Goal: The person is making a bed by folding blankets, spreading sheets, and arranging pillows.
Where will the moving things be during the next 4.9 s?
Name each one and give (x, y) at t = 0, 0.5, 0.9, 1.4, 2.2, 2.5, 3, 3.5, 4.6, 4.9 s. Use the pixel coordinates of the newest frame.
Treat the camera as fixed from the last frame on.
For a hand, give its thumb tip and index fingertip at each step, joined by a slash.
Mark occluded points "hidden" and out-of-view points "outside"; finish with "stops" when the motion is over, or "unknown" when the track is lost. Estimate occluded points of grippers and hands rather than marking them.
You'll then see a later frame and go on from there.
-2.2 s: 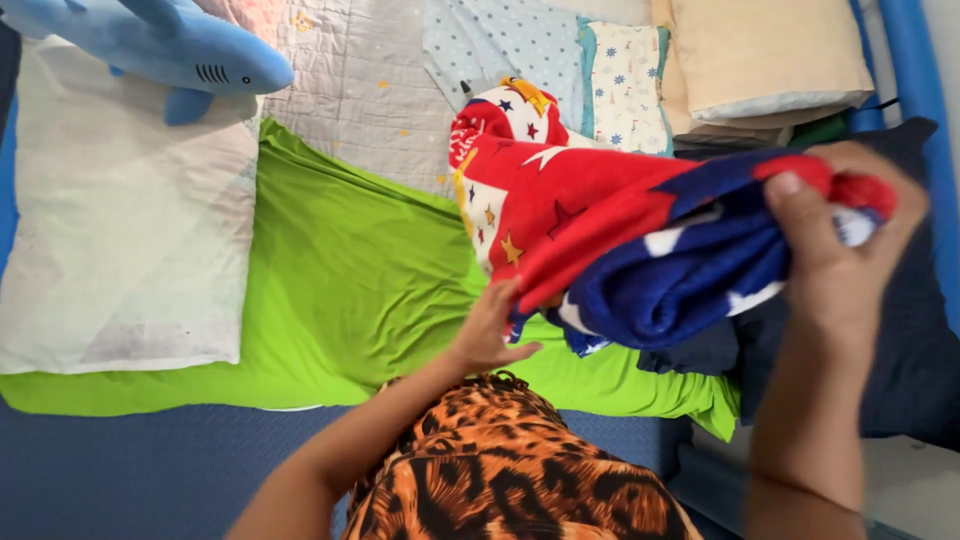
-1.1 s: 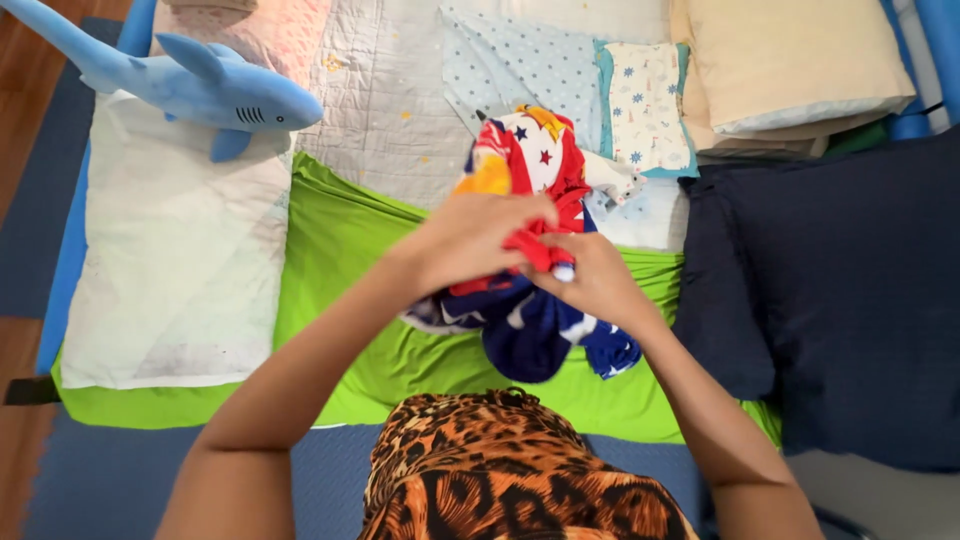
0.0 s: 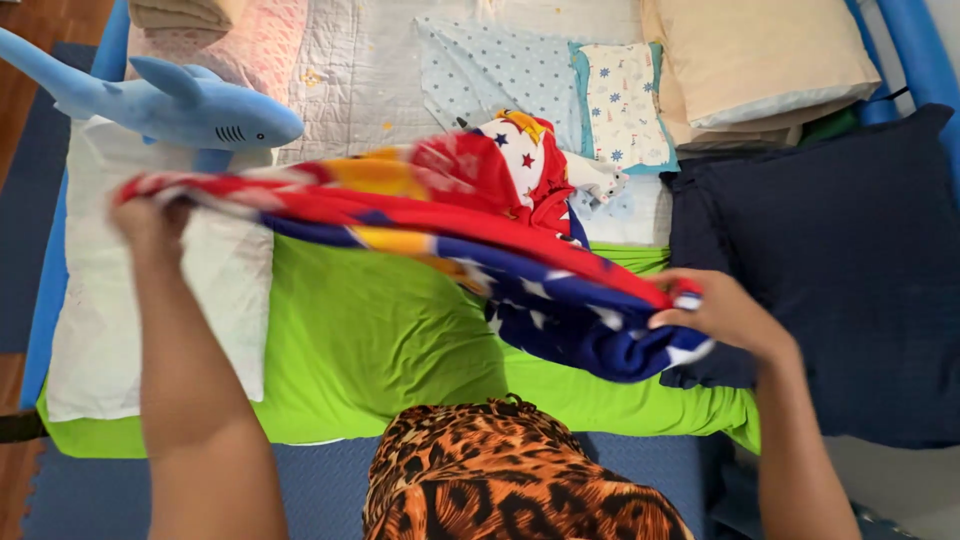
red and navy cartoon star blanket: (487, 233) (497, 271) (515, 275) outside (394, 251) (400, 275) (402, 220) (394, 203) (375, 231) (425, 269)
left hand: (141, 178)/(137, 171) (268, 322)/(269, 322) (402, 370)/(394, 373) outside outside (137, 473)/(124, 465) (410, 234)/(424, 198) (483, 242)/(430, 180) (102, 260)/(69, 201) (320, 364)/(304, 348)
right hand: (654, 328)/(649, 289) (647, 395)/(662, 363) (599, 348)/(594, 344) outside (717, 282)/(720, 274) (657, 305)/(650, 301) (525, 242)/(486, 234) (498, 218)/(465, 207) (658, 281)/(642, 252) (566, 355)/(560, 340)

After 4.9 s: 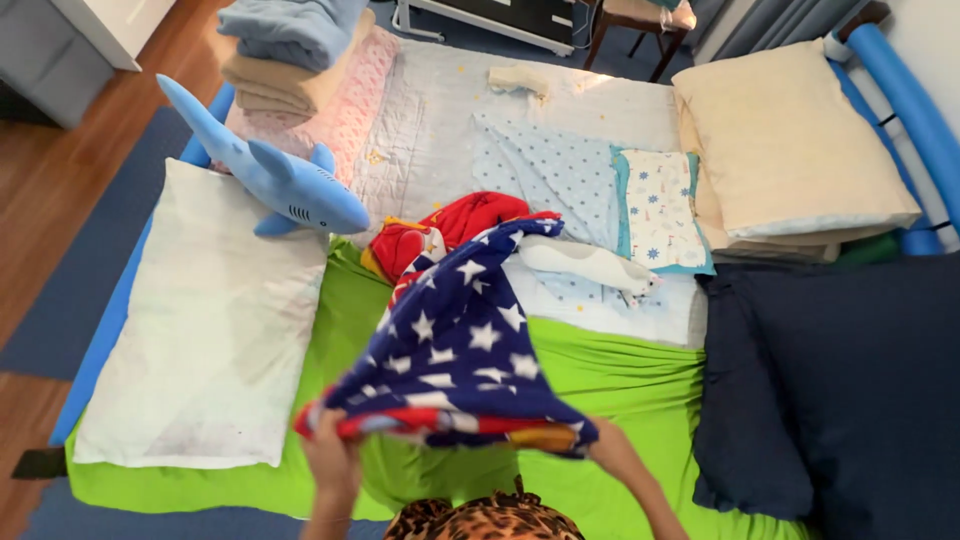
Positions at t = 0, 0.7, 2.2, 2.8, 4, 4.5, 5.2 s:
red and navy cartoon star blanket: (450, 330) (479, 323) outside (473, 318) (438, 302) (450, 290) (456, 415)
left hand: (338, 409)/(326, 391) (457, 372)/(439, 340) outside (357, 473)/(357, 460) (388, 354)/(374, 369) (408, 362)/(403, 384) (369, 485)/(322, 503)
right hand: (578, 439)/(573, 421) (504, 438)/(476, 426) outside (620, 425)/(611, 434) (521, 345)/(528, 351) (538, 352)/(549, 366) (580, 474)/(593, 474)

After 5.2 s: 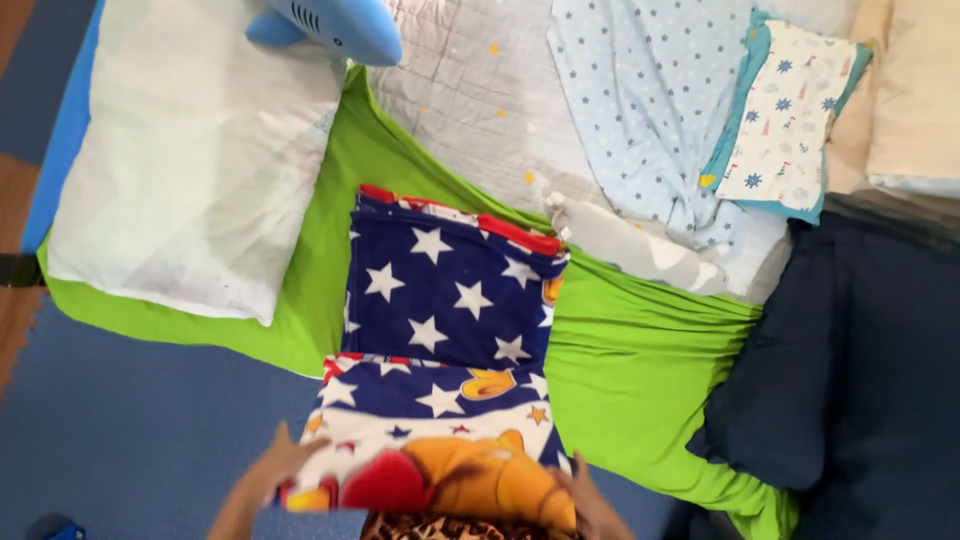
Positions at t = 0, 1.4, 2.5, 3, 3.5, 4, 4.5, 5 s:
red and navy cartoon star blanket: (442, 360) (244, 215) (19, 96) (74, 166) outside (96, 134) (81, 147) (325, 277)
left hand: (329, 441)/(280, 430) (118, 276)/(155, 272) (44, 206)/(77, 205) (44, 273)/(73, 268) outside (60, 222)/(53, 262) (104, 205)/(104, 201) (336, 349)/(351, 358)
right hand: (556, 465)/(569, 451) (372, 158)/(381, 162) (180, 123)/(196, 123) (138, 95)/(129, 98) outside (277, 172)/(284, 169) (273, 248)/(278, 255) (390, 291)/(399, 288)

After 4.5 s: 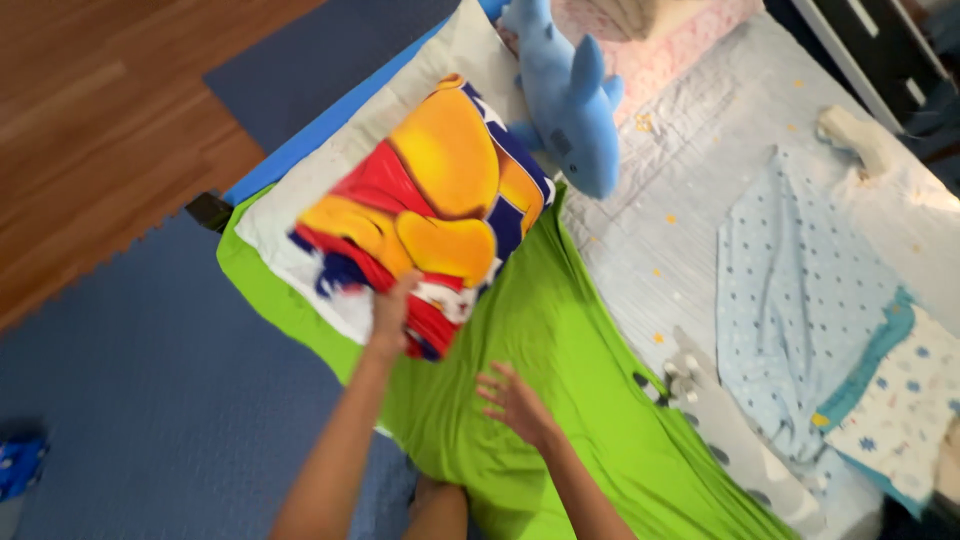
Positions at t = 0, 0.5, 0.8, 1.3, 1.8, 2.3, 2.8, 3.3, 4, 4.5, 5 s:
red and navy cartoon star blanket: (427, 218) (502, 392) (513, 385) (520, 405) (594, 447) (517, 374) (503, 357) (548, 372) (553, 379) (541, 370) (558, 380)
left hand: (416, 276)/(409, 263) (489, 485)/(488, 493) (487, 394)/(475, 396) (579, 442)/(566, 377) (493, 314)/(454, 296) (463, 275)/(451, 267) (463, 332)/(429, 301) (544, 326)/(534, 305) (507, 346)/(466, 314) (463, 325)/(419, 305) (467, 385)/(477, 386)
right hand: (505, 372)/(491, 365) (562, 453)/(563, 446) (575, 457)/(597, 439) (520, 457)/(575, 404) (711, 518)/(739, 482) (586, 357)/(611, 314) (560, 318)/(580, 309) (634, 414)/(624, 406) (665, 374)/(676, 367) (634, 318)/(661, 314) (646, 348)/(647, 349)

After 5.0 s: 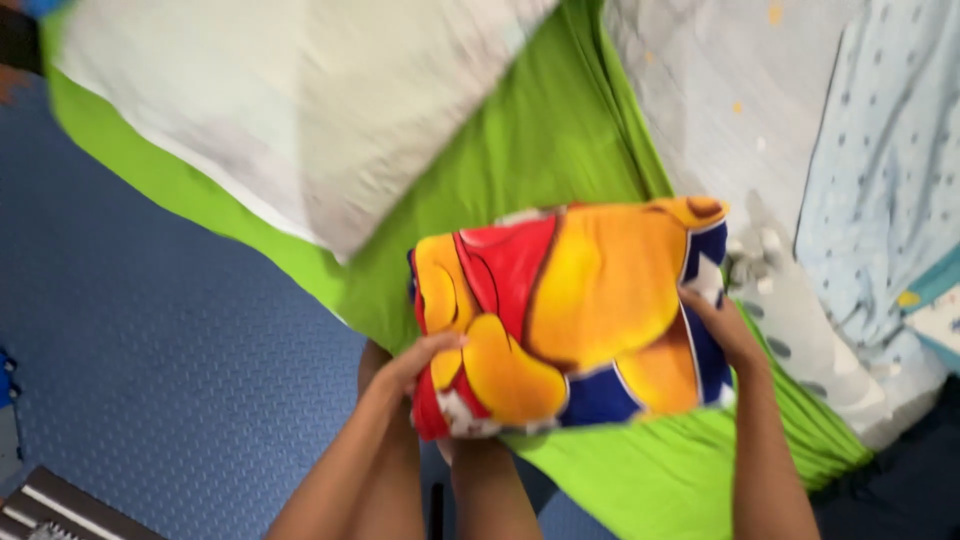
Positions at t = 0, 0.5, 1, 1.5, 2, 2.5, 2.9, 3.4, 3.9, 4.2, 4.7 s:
red and navy cartoon star blanket: (570, 315) (396, 45) (347, 36) (316, 23) outside stops
gray spotted cat plush: (802, 333) (802, 333) (802, 333) (802, 333) (802, 333) (803, 371) (700, 454) (616, 439) stops
light blue star-patterned cloth: (893, 172) (893, 172) (893, 172) (893, 172) (893, 172) (893, 172) (893, 172) (871, 337) (904, 319) (856, 299) (810, 293)
left hand: (461, 341)/(475, 335) (86, 220)/(163, 194) (128, 96)/(19, 86) (213, 68)/outside (424, 267)/(441, 250) (660, 348)/(685, 318) (688, 261)/(686, 255) (735, 237)/(740, 243) (740, 225)/(721, 229) (732, 177)/(706, 191) (682, 212)/(664, 188)
right hand: (685, 293)/(683, 289) outside outside outside (545, 316)/(590, 309) (749, 376)/(797, 363) (717, 486)/(743, 458) (657, 343)/(714, 337) (657, 345)/(710, 336) (655, 341)/(705, 332) (701, 376)/(703, 375)

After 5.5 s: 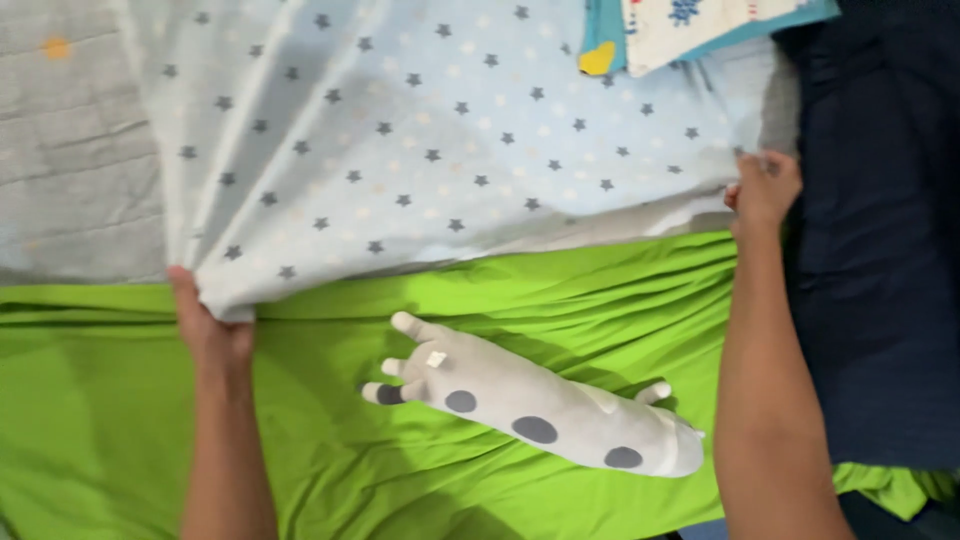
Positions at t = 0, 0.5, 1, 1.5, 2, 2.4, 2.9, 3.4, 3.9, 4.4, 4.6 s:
light blue star-patterned cloth: (435, 127) (450, 144) (384, 74) (399, 73) (385, 165) (387, 208) stops
lime green sheet: (427, 435) (427, 435) (427, 435) (427, 435) (427, 435) (436, 414) (436, 424) (424, 394) (415, 388) (420, 386) (410, 399)
left hand: (174, 266)/(199, 242) (255, 278)/(225, 274) (193, 19)/outside unknown
right hand: (738, 158)/(762, 155) (731, 166)/(783, 143) (418, 142)/(454, 105) (439, 133)/(469, 96) (435, 152)/(461, 99) (570, 270)/(581, 239) (609, 276)/(604, 246) (604, 164)/(594, 168) (531, 210)/(532, 193) (451, 198)/(452, 168) (376, 233)/(385, 186)

